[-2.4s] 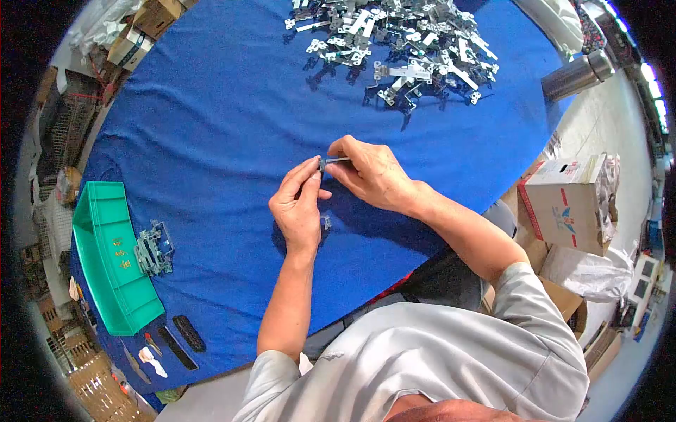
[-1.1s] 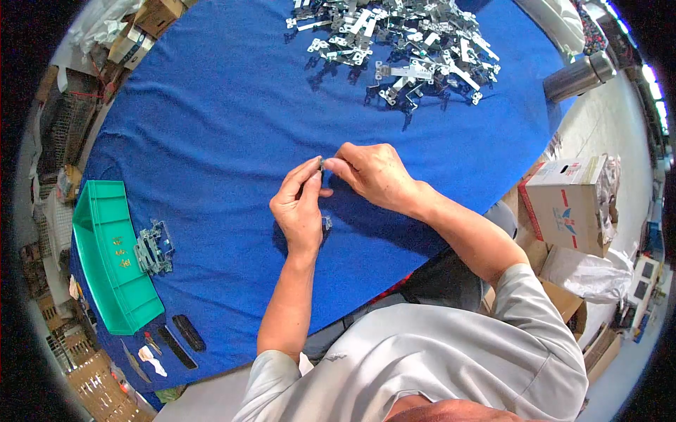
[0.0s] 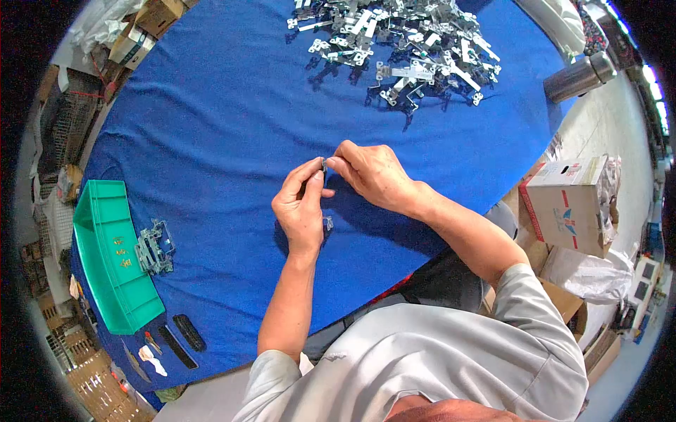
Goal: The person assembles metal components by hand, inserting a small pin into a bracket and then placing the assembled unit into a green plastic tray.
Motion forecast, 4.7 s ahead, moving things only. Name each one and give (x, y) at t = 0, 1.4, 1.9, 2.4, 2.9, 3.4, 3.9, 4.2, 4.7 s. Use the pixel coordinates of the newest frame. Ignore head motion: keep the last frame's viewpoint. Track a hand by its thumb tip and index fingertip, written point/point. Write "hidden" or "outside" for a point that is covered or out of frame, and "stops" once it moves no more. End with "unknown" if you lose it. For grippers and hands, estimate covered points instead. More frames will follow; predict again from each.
bent metal bracket: (324, 191) (323, 191) (321, 193) (315, 165) (308, 191) (321, 192) stops
thin metal pin tool: (331, 159) (329, 160) (338, 154) (350, 136) (339, 160) stops
left hand: (317, 173)/(317, 158) (315, 173)/(317, 159) (314, 174)/(312, 157) (267, 171)/(293, 146) (287, 168)/(289, 152) (312, 171)/(313, 153) (315, 173)/(313, 158) stops
right hand: (333, 166)/(344, 159) (332, 166)/(343, 161) (337, 163)/(339, 156) (342, 144)/(345, 140) (334, 167)/(339, 160) (337, 164)/(339, 158) (333, 168)/(340, 159) stops

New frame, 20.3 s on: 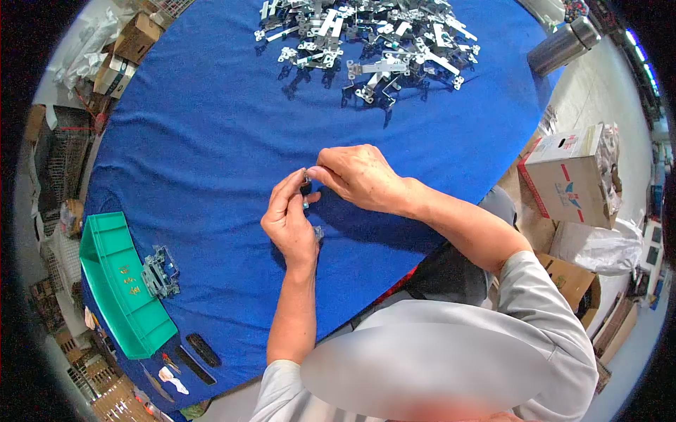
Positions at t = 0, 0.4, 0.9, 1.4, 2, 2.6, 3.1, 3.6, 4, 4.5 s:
thin metal pin tool: (312, 170) (312, 170) (322, 170) (323, 169) (329, 163) stops
small bunch of metal brackets: (161, 272) (161, 272) (161, 272) (161, 272) (161, 272) (161, 272) (172, 277) (174, 287) (168, 295) (87, 311)
left hand: (295, 189)/(301, 171) (294, 191)/(301, 172) (295, 191)/(302, 171) (296, 187)/(305, 171) (214, 207)/(218, 193) (165, 255)/(134, 254) (176, 268)/(145, 258) (175, 276)/(149, 258) (168, 283)/(150, 265) (83, 297)/(65, 278)

